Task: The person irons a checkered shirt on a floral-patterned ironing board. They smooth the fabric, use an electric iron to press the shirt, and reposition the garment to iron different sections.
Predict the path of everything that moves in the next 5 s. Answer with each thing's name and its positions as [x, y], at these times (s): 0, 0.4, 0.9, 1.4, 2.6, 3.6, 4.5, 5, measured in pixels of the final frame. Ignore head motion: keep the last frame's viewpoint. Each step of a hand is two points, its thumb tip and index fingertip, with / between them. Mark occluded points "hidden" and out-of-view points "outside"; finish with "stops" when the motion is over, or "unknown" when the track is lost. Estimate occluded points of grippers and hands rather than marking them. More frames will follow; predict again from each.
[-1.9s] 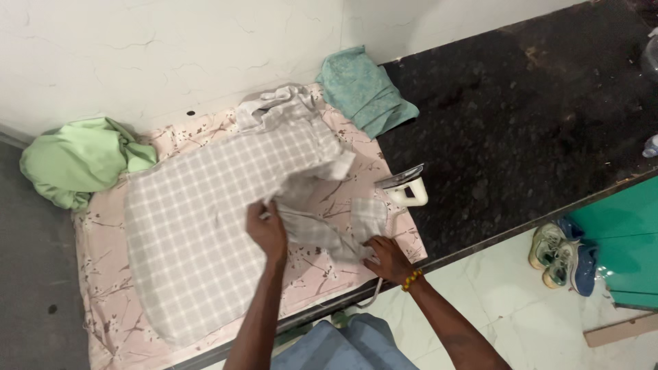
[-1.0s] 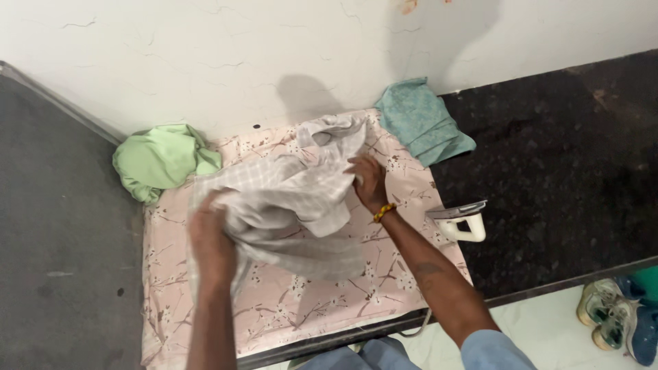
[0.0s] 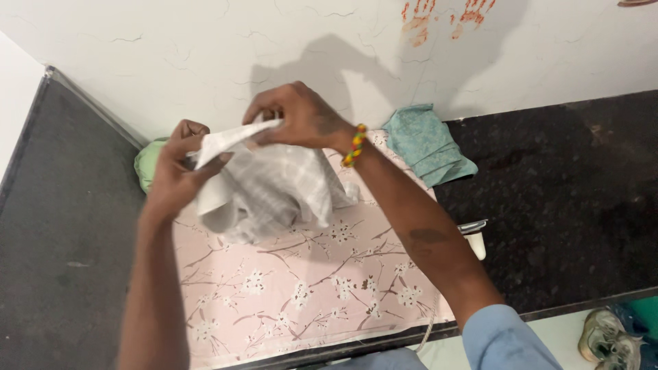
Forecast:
grey and white checkered shirt: [267, 185] [169, 183] [165, 194] [211, 217] [265, 241] [227, 216] [265, 252] [255, 255]
left hand: [227, 161]/[223, 152] [92, 132]/[100, 126] [62, 131]/[71, 130] [127, 177]/[123, 164] [199, 223]/[200, 220] [110, 175]/[110, 178] [225, 247]/[222, 251] [165, 252]/[167, 259]
right hand: [255, 144]/[254, 130] [300, 216]/[299, 203] [325, 197]/[323, 196] [398, 209]/[397, 200] [411, 213]/[421, 213] [407, 210]/[406, 207] [417, 230]/[418, 226] [397, 240]/[396, 233]

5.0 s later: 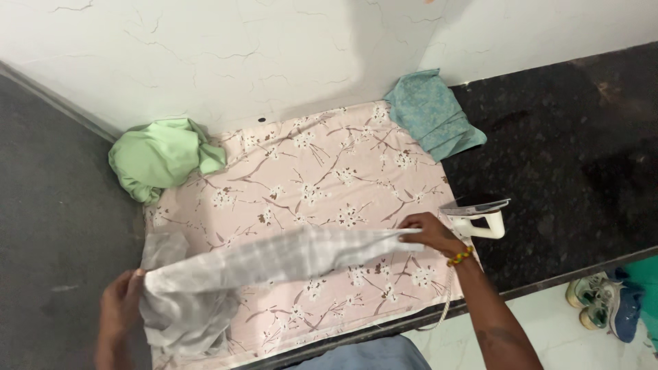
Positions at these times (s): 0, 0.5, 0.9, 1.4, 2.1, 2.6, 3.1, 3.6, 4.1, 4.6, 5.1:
grey and white checkered shirt: [247, 269] [270, 297] [266, 249] [265, 237] [268, 237] [269, 233] [262, 234] [261, 236] [261, 235] [261, 246] [273, 243]
left hand: [141, 275]/[146, 281] [159, 299]/[149, 306] [208, 234]/[204, 241] [216, 222]/[210, 230] [219, 223]/[215, 227] [256, 229]/[256, 225] [271, 273]/[269, 257] [269, 269]/[266, 253] [268, 264]/[263, 254] [269, 282]/[266, 271] [263, 244]/[260, 237]
right hand: [400, 241]/[398, 232] [429, 232]/[427, 231] [418, 195]/[424, 195] [414, 184]/[422, 186] [414, 180]/[424, 183] [407, 184]/[408, 179] [411, 219]/[406, 208] [410, 217]/[405, 211] [411, 216]/[406, 208] [415, 217]/[413, 212] [408, 206]/[406, 191]

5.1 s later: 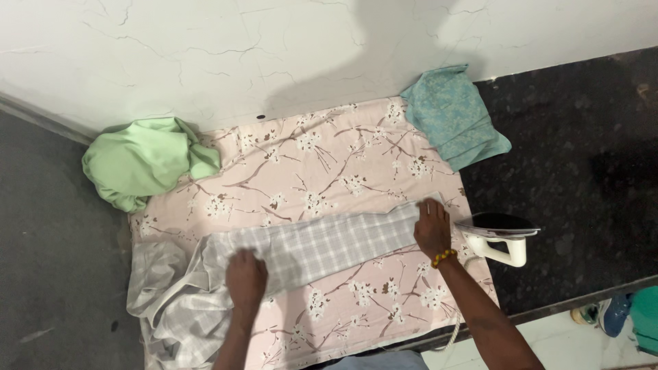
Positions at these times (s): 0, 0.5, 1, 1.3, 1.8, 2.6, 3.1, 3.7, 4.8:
grey and white checkered shirt: [269, 262] [257, 267] stops
electric iron with white handle: [499, 236] [499, 236] [499, 236] [499, 236] [499, 236] [499, 236] [499, 236] [470, 215] [387, 230]
left hand: [258, 260]/[254, 252] [219, 236]/[217, 235] [220, 234]/[218, 234] [247, 234]/[243, 226] [288, 249]/[263, 228] [263, 256]/[237, 238] [272, 261]/[250, 242] [276, 260]/[252, 242] [276, 260]/[257, 237]
right hand: [421, 222]/[420, 206] [422, 195]/[426, 193] [422, 189]/[427, 187] [396, 197]/[393, 189] [365, 229]/[382, 200] [402, 217]/[424, 195] [472, 252]/[507, 258] [475, 222]/[484, 219] [371, 243]/[387, 231]

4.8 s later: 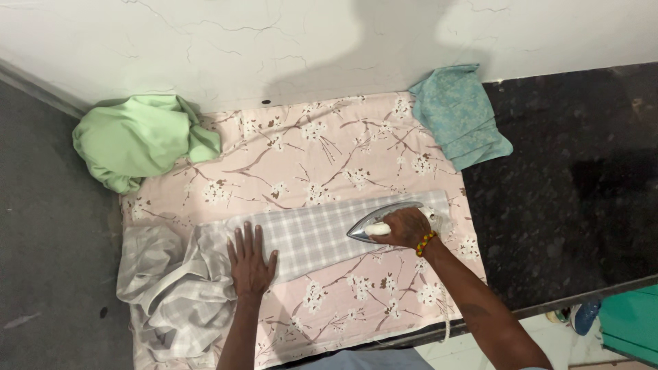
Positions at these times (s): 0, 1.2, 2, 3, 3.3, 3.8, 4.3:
electric iron with white handle: [389, 225] [349, 235] [317, 243] [294, 254] [299, 252] [334, 243] [357, 239]
left hand: [275, 250]/[255, 226] [264, 249]/[245, 229] [248, 250]/[243, 232] [240, 249]/[240, 237] [247, 249]/[240, 235] [258, 252]/[236, 236] [260, 251]/[238, 236]
right hand: [372, 239]/[389, 227] [329, 252]/[345, 239] [296, 266]/[317, 254] [266, 281]/[284, 265] [273, 274]/[294, 260] [309, 261]/[333, 250] [334, 255]/[354, 243]

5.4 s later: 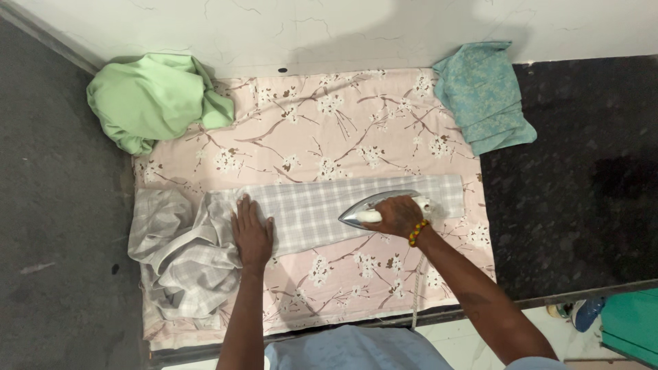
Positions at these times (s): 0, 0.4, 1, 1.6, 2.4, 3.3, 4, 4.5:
electric iron with white handle: [387, 211] [356, 215] [322, 222] [299, 228] [357, 214] [343, 217] [299, 216] [281, 217]
left hand: [271, 219]/[252, 202] [256, 219]/[251, 201] [248, 214]/[249, 202] [248, 214]/[249, 203] [271, 219]/[250, 203] [248, 201]/[245, 186] [244, 221]/[234, 198] [237, 217]/[227, 204]
right hand: [364, 226]/[376, 211] [332, 231]/[355, 221] [299, 243]/[317, 230] [271, 251]/[291, 240] [331, 225]/[355, 218] [318, 231]/[334, 220] [273, 223]/[293, 223] [251, 220]/[270, 223]

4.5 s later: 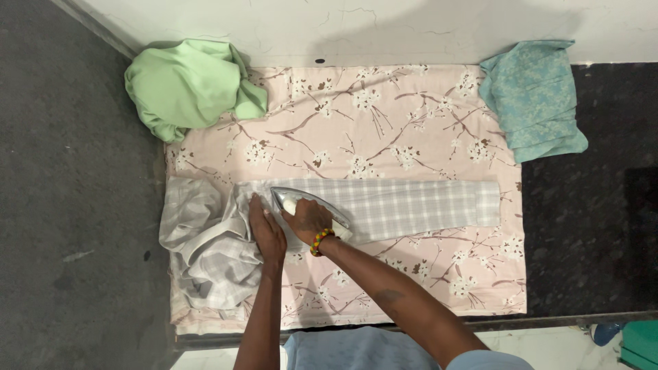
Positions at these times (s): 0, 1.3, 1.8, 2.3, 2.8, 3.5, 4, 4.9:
electric iron with white handle: [311, 214] [300, 212] [295, 211] [304, 215] [314, 217] [324, 220] [323, 214] [348, 224]
left hand: [266, 211]/[257, 197] [271, 212]/[264, 198] [277, 215]/[267, 196] [281, 214]/[272, 194] [284, 214]/[273, 194] [286, 217]/[269, 196] [300, 210]/[286, 188] [301, 211]/[286, 185]
right hand: [280, 215]/[299, 218] [273, 208]/[292, 214] [265, 203]/[286, 212] [281, 208]/[296, 213] [290, 211]/[306, 215] [302, 212]/[315, 217] [303, 204]/[316, 209] [331, 213]/[344, 220]

